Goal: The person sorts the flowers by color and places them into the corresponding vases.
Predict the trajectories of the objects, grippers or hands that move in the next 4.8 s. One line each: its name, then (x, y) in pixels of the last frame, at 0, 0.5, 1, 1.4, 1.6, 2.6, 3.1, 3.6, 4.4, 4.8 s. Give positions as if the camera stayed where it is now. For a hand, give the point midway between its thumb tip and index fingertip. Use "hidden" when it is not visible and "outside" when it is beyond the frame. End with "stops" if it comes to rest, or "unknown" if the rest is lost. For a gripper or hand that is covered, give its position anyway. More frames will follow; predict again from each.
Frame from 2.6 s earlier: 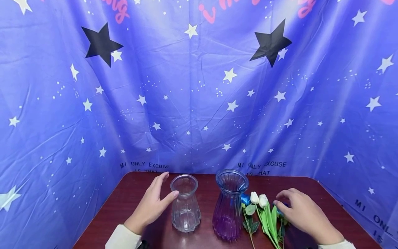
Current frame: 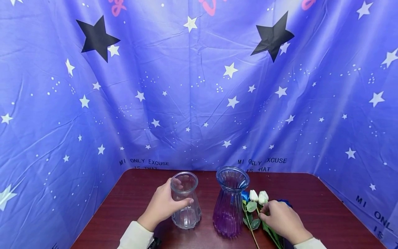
white tulip: (260, 214) (260, 214) (260, 215) (260, 214) (261, 212) (269, 202) (271, 199) (275, 195) (279, 190) (284, 189)
right hand: (267, 217) (267, 219) (266, 221) (268, 221) (269, 219) (274, 205) (277, 199) (279, 191) (285, 184) (288, 181)

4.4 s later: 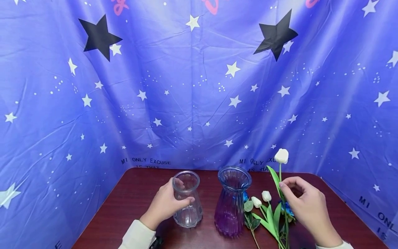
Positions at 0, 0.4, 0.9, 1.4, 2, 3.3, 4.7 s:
white tulip: (281, 190) (286, 189) (285, 184) (285, 179) (284, 173) (277, 169) (259, 168)
right hand: (287, 184) (291, 181) (293, 173) (293, 169) (296, 166) (291, 167) (274, 169)

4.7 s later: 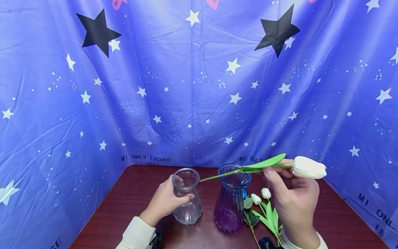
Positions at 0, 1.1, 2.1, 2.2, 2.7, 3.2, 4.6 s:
white tulip: (259, 167) (237, 169) (225, 173) (223, 173) (217, 175) (211, 179) (203, 182)
right hand: (275, 168) (251, 171) (235, 174) (233, 174) (226, 176) (219, 183) (209, 186)

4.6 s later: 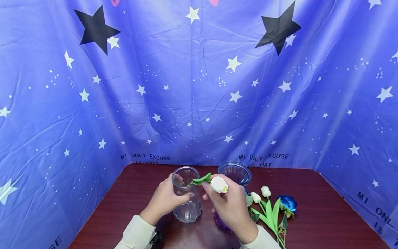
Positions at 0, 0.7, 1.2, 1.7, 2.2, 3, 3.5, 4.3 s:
white tulip: (203, 181) (201, 180) (198, 183) (197, 182) stops

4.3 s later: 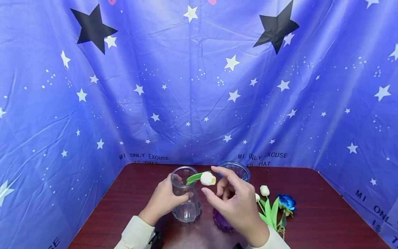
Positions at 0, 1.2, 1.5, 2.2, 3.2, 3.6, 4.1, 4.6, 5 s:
right hand: (213, 181) (237, 184) (250, 177) (260, 178) (261, 192) (261, 195) (263, 200) (264, 203) (265, 205)

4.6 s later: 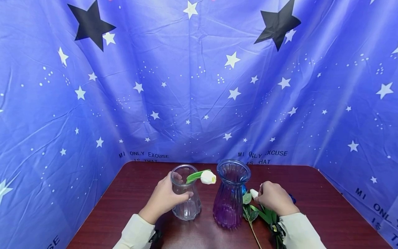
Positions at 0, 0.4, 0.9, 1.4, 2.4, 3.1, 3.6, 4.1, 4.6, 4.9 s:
white tulip: (266, 212) (266, 212) (265, 212) (266, 211) (268, 201) (267, 197) (268, 193) (268, 190) stops
right hand: (264, 202) (265, 203) (266, 202) (270, 201) (269, 189) (269, 182) (270, 176) (272, 173) stops

